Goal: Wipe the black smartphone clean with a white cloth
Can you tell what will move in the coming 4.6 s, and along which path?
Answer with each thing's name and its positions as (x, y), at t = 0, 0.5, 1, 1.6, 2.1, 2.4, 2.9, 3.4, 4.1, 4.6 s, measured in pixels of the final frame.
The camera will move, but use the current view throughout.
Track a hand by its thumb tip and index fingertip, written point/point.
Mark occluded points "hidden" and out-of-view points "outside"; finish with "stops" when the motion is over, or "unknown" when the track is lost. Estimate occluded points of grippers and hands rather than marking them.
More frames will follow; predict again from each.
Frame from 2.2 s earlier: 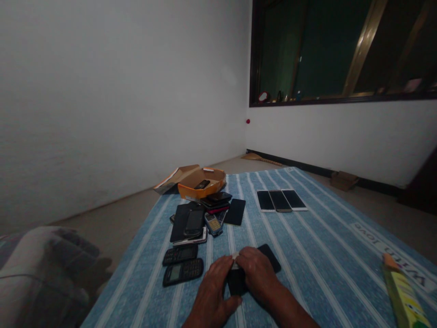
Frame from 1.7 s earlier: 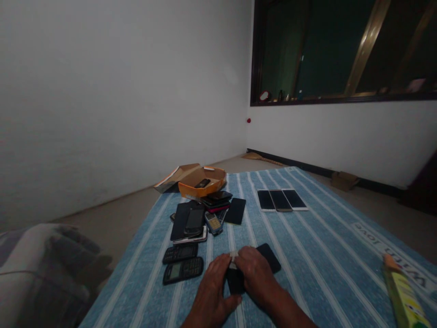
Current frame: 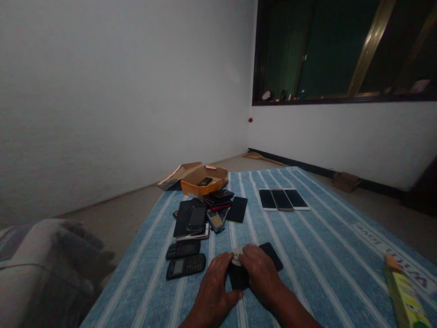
small white cloth: (237, 257) (237, 259) (246, 253) (237, 260) (246, 252) (238, 259) (248, 250) (235, 260) (234, 263) (250, 248)
right hand: (247, 262)/(238, 262) (242, 263)/(236, 266) (261, 256)/(250, 259) (241, 264)/(235, 265) (258, 257)/(250, 260) (243, 264)/(236, 265) (262, 259)/(249, 256) (241, 268)/(233, 262) (242, 270)/(233, 269) (264, 256)/(251, 255)

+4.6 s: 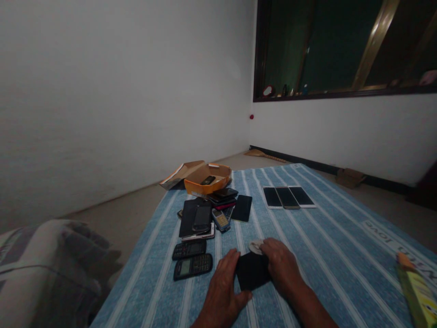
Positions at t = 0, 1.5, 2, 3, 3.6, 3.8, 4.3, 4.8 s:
small white cloth: (257, 247) (262, 242) (255, 246) (242, 255) (239, 261) (239, 263) hidden hidden
left hand: (236, 295)/(239, 255) (237, 291)/(240, 254) (240, 289)/(241, 257) (239, 289)/(239, 252) (242, 284)/(239, 254) (243, 284)/(240, 255) (241, 286)/(241, 255) (245, 284)/(240, 253)
right hand: (271, 254)/(258, 253) (279, 253)/(264, 245) (268, 254)/(256, 250) (250, 262)/(241, 257) (238, 273)/(230, 264) (237, 276)/(231, 274) (235, 276)/(224, 266) (233, 274)/(222, 264)

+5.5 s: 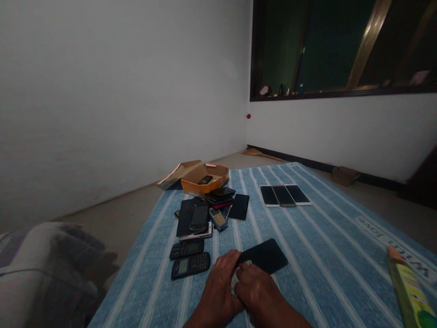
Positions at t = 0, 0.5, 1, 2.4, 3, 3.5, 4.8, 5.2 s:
small white cloth: (236, 280) (238, 287) (237, 287) (241, 299) (266, 277) (249, 286) (266, 272) (260, 277)
left hand: (238, 290)/(239, 256) outside/(241, 257) (246, 318)/(241, 260) (239, 277)/(242, 259) (241, 281)/(242, 260) (239, 277)/(242, 258) (242, 290)/(242, 257) (245, 291)/(242, 257)
right hand: (235, 291)/(236, 294) (238, 306)/(238, 301) (241, 299)/(237, 295) (249, 303)/(243, 303) (276, 282)/(266, 279) (255, 294)/(246, 288) (280, 279)/(266, 274) (277, 283)/(263, 278)

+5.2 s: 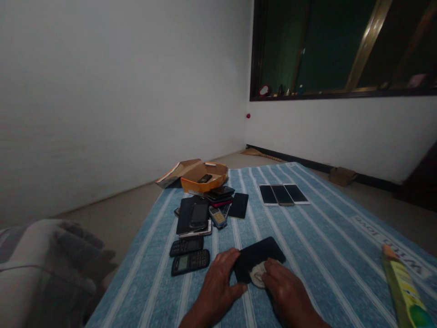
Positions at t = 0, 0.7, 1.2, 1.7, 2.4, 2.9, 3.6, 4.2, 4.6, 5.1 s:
small white cloth: (259, 274) (259, 261) (244, 265) (232, 263) (234, 252) (235, 250) (260, 237) (256, 239) (243, 247) (242, 246)
left hand: (244, 287)/(241, 254) (245, 286)/(241, 254) (243, 287)/(240, 254) (239, 283)/(233, 247) (234, 285)/(233, 245) (235, 284)/(235, 245) (236, 287)/(236, 247) (237, 287)/(238, 246) (236, 289)/(240, 246) (236, 288)/(244, 247)
right hand: (275, 279)/(261, 274) (274, 271)/(261, 266) (254, 270)/(246, 270) (235, 260)/(229, 258) (240, 254)/(233, 254) (238, 251)/(234, 252) (270, 239)/(264, 243) (265, 242)/(259, 245) (252, 248)/(247, 253) (251, 247)/(246, 255)

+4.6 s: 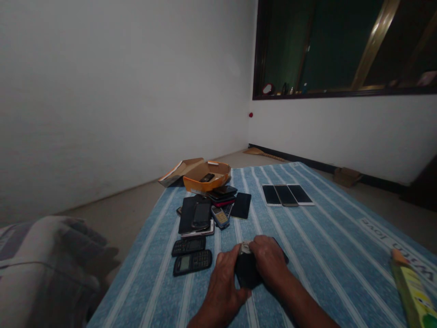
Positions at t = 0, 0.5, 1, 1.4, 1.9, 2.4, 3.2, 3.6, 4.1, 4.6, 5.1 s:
small white cloth: (245, 248) (244, 246) (245, 246) (245, 249) (240, 252) (241, 253) (239, 255) (240, 254) (242, 250) (243, 253) (243, 255)
right hand: (255, 249)/(250, 254) (253, 248)/(248, 255) (254, 248)/(249, 254) (253, 248)/(248, 254) (246, 252)/(238, 255) (247, 252)/(238, 255) (244, 255)/(236, 256) (245, 253)/(237, 256) (248, 248)/(239, 252) (255, 256)/(245, 261) (253, 259)/(241, 260)

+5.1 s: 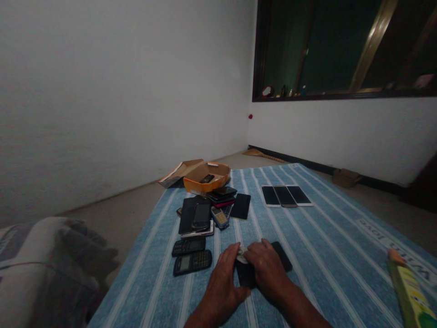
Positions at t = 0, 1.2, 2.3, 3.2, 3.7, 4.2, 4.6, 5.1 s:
small white cloth: (242, 255) (262, 246) (244, 258) (252, 252) (262, 244) (255, 249) (247, 257) (250, 255)
left hand: (238, 290)/(240, 246) (239, 291)/(243, 249) (239, 289)/(241, 250) (240, 290)/(244, 252) stops
right hand: (253, 259)/(241, 260) (277, 258)/(261, 247) (255, 265)/(242, 259) (269, 261)/(252, 253) (279, 254)/(261, 245) (270, 257)/(254, 250) (256, 264)/(243, 259) (262, 261)/(249, 257)

